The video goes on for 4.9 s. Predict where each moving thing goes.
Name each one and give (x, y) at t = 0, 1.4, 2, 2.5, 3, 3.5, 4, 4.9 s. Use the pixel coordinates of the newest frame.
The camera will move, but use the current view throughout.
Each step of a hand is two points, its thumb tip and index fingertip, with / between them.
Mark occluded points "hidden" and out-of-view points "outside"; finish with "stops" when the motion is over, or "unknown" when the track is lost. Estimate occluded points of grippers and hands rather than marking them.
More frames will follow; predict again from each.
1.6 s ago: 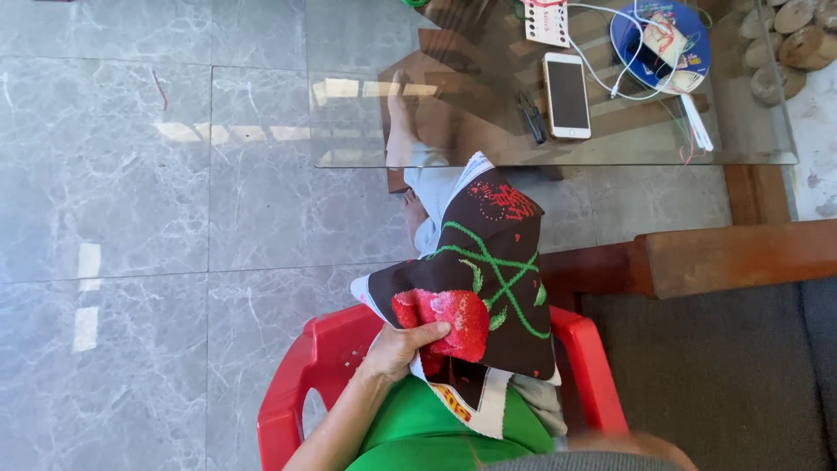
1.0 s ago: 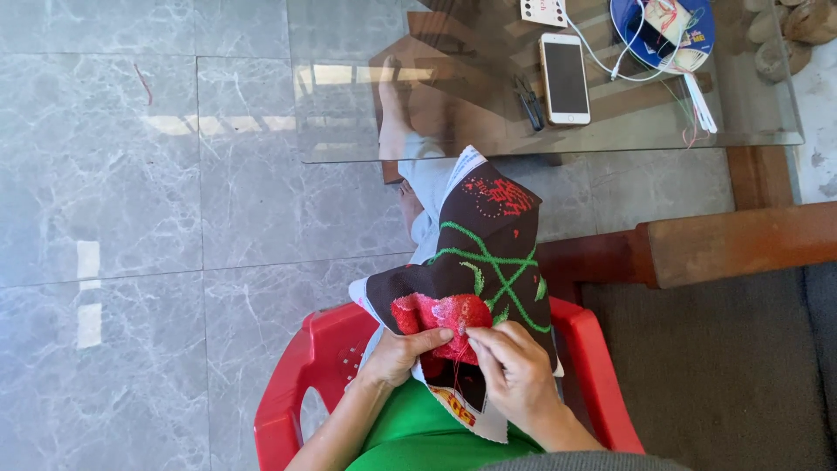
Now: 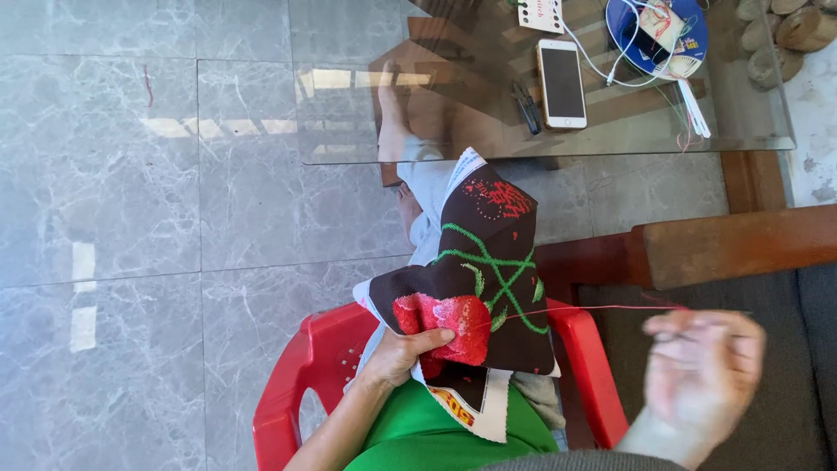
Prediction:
needle with red thread: (674, 327) (465, 334) (463, 332) (462, 331) (465, 331) (466, 331) (465, 333) hidden
left hand: (452, 334)/(447, 301) (457, 333)/(452, 302) (457, 333)/(450, 299) (456, 332)/(451, 302) (453, 330)/(450, 299) (454, 331)/(452, 300) (455, 330)/(453, 303) (388, 274)/(384, 244)
right hand: (706, 332)/(707, 327) (472, 343)/(465, 329) (473, 342)/(465, 331) (472, 341)/(466, 330) (473, 343)/(467, 332) (473, 342)/(467, 331) (471, 338)/(468, 335) (482, 416)/(466, 374)

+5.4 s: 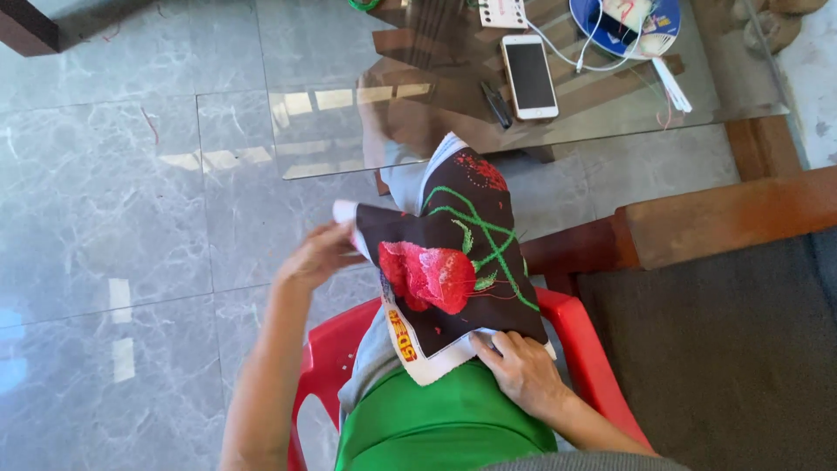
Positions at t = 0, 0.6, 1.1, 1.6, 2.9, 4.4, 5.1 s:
black cross-stitch cloth with red rose: (455, 256) (441, 264) (465, 270) (429, 266) (448, 249) (444, 251) (421, 240)
left hand: (355, 229)/(363, 225) (378, 362)/(372, 338) (432, 324)/(436, 311) (359, 334)/(349, 306) (436, 325)/(432, 305) (436, 324)/(436, 309) (427, 322)/(427, 304)
right hand: (496, 351)/(475, 336) (563, 301)/(554, 291) (545, 344)/(533, 319) (531, 335)/(516, 334) (472, 323)/(466, 317) (460, 336)/(458, 324) (451, 326)/(448, 317)

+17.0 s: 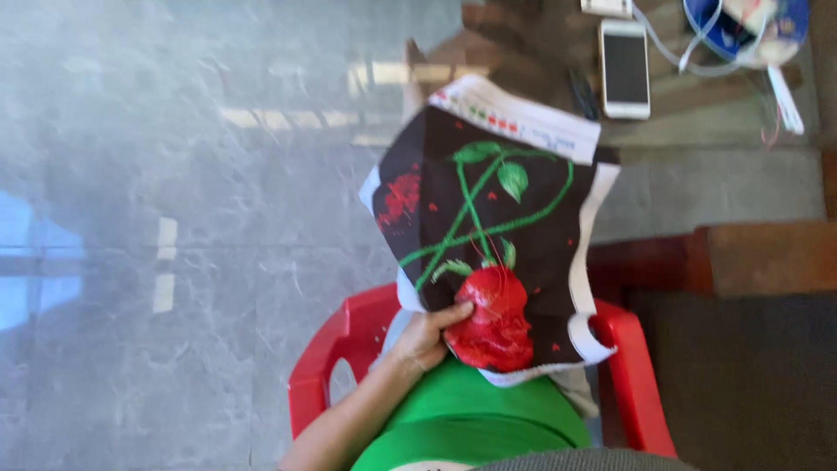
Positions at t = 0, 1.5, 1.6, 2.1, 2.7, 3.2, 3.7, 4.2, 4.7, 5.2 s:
black cross-stitch cloth with red rose: (481, 228) (476, 222) (476, 220) (452, 196) (475, 220) (476, 227) (477, 226) (484, 230) (469, 227) (469, 228)
needle with red thread: hidden (467, 297) (470, 293) (442, 214) (500, 22) (523, 172) (552, 187) (567, 222) (479, 274) (472, 283)
left hand: (479, 303)/(475, 283) (474, 310)/(467, 281) (475, 307)/(467, 281) (469, 268)/(463, 267) (462, 299)/(462, 270) (461, 288)/(458, 263) (456, 298)/(457, 261) (467, 282)/(461, 280) (467, 280)/(460, 273) (467, 282)/(457, 258)

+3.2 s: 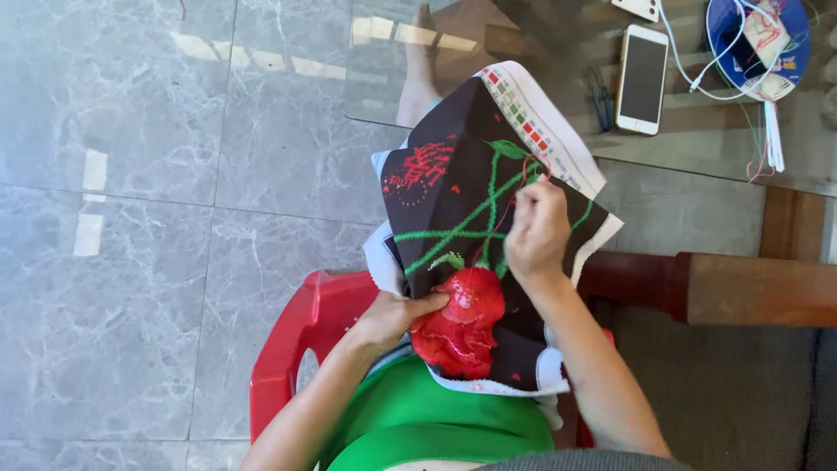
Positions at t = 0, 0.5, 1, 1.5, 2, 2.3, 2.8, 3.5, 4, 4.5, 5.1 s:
needle with red thread: (539, 181) (563, 199) (571, 236) (475, 282) (469, 292) (469, 318) (475, 312) (472, 304) (470, 303) (469, 299) (464, 298)
left hand: (458, 298)/(454, 268) (455, 311)/(456, 268) (460, 288)/(453, 285) (468, 292)/(459, 282) (466, 294)/(456, 265) (458, 306)/(449, 267) (461, 308)/(438, 253) (458, 306)/(458, 271) (457, 304)/(456, 269) (465, 299)/(456, 270) (459, 296)/(455, 285)
right hand: (523, 198)/(525, 194) (539, 210)/(542, 207) (569, 243)/(573, 236) (479, 284)/(474, 281) (473, 305)/(470, 293) (465, 325)/(469, 323) (475, 330)/(478, 316) (485, 312)/(477, 302) (490, 305)/(476, 300) (486, 304)/(474, 305) (477, 297)/(464, 306)

